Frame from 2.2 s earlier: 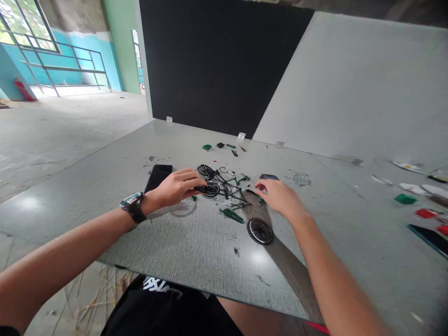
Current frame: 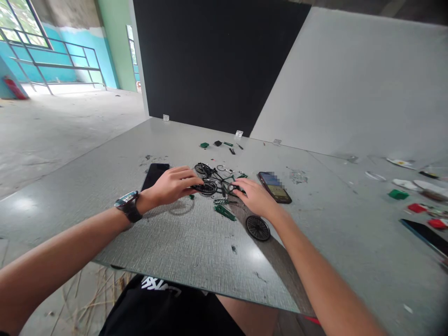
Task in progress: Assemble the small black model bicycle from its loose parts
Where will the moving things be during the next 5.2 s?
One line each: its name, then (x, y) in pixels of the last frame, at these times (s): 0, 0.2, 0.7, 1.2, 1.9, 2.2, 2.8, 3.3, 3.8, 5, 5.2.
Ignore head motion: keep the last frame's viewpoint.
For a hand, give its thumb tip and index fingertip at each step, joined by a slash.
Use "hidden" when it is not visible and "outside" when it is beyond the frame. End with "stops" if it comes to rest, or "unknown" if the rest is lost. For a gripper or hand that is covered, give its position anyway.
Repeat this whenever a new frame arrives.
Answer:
left hand: (200, 191)/(204, 185) (200, 191)/(203, 185) (199, 190)/(203, 184) (200, 190)/(203, 184) (198, 187)/(201, 181) (198, 187)/(201, 182) (199, 187)/(200, 181) (196, 184)/(200, 185) (197, 191)/(203, 193) stops
right hand: (235, 189)/(231, 185) (235, 191)/(232, 187) (216, 206)/(214, 199) (218, 198)/(210, 196) (199, 209)/(194, 203) (200, 208)/(194, 201) (200, 206)/(198, 207) (202, 205)/(203, 208) (212, 190)/(215, 195) (206, 188)/(210, 196) (206, 188)/(209, 195)

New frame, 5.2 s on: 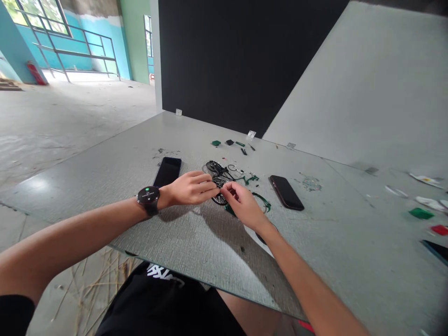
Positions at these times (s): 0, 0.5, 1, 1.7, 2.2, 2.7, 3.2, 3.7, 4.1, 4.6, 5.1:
right hand: (219, 187)/(221, 194) (221, 186)/(223, 193) (221, 186)/(224, 193) (224, 190)/(222, 192) (225, 193)/(221, 194) (221, 196)/(223, 198) (220, 196)/(222, 198) (222, 196)/(223, 193) stops

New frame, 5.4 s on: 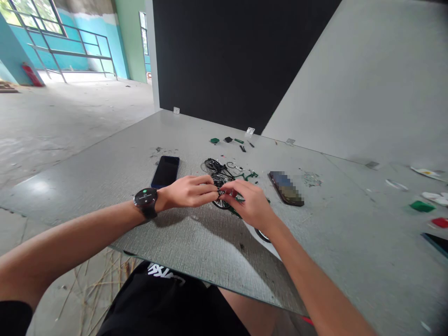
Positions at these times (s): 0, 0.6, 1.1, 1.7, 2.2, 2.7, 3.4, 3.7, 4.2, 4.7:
left hand: (213, 195)/(215, 196) (213, 195)/(213, 196) (211, 194)/(214, 197) (213, 195)/(215, 198) (214, 195)/(216, 197) (214, 194)/(215, 197) (219, 198)/(215, 190) (217, 200)/(218, 194) (217, 203)/(217, 198) (214, 207)/(215, 199)

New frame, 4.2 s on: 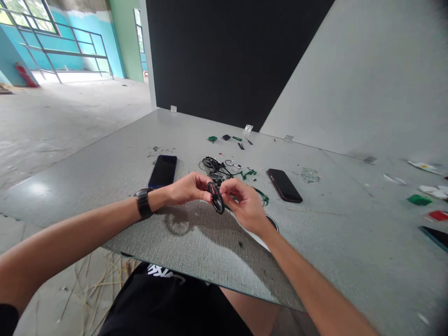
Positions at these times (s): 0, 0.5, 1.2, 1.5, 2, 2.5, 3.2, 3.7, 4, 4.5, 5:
black spoked model wheel with fork: (216, 197) (212, 199) (211, 201) (212, 202) (212, 201) (213, 200) (214, 191) (218, 184) (218, 184) (219, 190) (218, 188)
left hand: (214, 202)/(215, 197) (212, 206)/(213, 198) (210, 207)/(211, 199) (211, 207)/(211, 199) (211, 207)/(212, 199) (213, 206)/(213, 191) (215, 193)/(213, 182) (210, 185)/(216, 184) (208, 185)/(216, 185) (213, 199)/(218, 201) (220, 211)/(224, 175)
right hand: (219, 194)/(221, 196) (214, 198)/(217, 199) (215, 199)/(218, 202) (214, 199)/(217, 202) (214, 199)/(217, 202) (212, 198)/(211, 198) (221, 192)/(221, 197) (221, 192)/(220, 190) (228, 185)/(226, 182) (222, 182)/(225, 187) (222, 183)/(225, 188)

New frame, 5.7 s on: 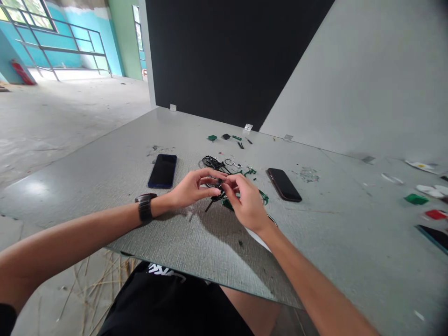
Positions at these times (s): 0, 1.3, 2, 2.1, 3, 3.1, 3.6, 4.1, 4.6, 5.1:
left hand: (221, 192)/(226, 180) (218, 198)/(219, 181) (218, 195)/(219, 181) (218, 196)/(219, 182) (215, 180)/(215, 181) (216, 180)/(214, 179) (213, 178)/(214, 181) (212, 178)/(214, 182) (213, 179)/(214, 184) (214, 182)/(213, 180)

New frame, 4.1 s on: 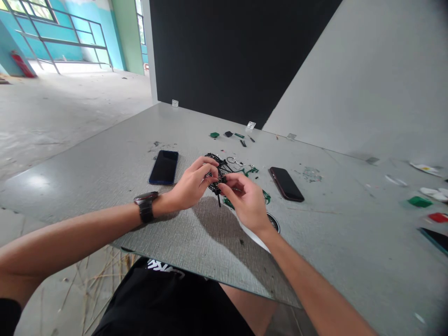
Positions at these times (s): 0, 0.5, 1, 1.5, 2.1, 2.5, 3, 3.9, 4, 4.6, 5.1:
black spoked model wheel with fork: (216, 183) (216, 184) (217, 183) (221, 177) (224, 176) (240, 170) (227, 176) (236, 177) (254, 170) (257, 173) (259, 174)
left hand: (215, 175)/(216, 179) (215, 177)/(216, 182) (217, 179)/(216, 178) (217, 173)/(216, 177) (217, 178)/(220, 162) (221, 181)/(223, 176) (226, 186)/(219, 188) (232, 190)/(223, 173) (224, 176)/(218, 172) (220, 165)/(221, 158) (218, 166)/(216, 155)
right hand: (220, 185)/(221, 180) (219, 184)/(221, 180) (222, 183)/(222, 179) (231, 176)/(231, 171) (244, 171)/(244, 173) (261, 165)/(260, 169) (252, 171)/(249, 172) (244, 172)/(238, 171) (259, 165)/(252, 166) (262, 165)/(257, 171) (259, 167)/(258, 170)

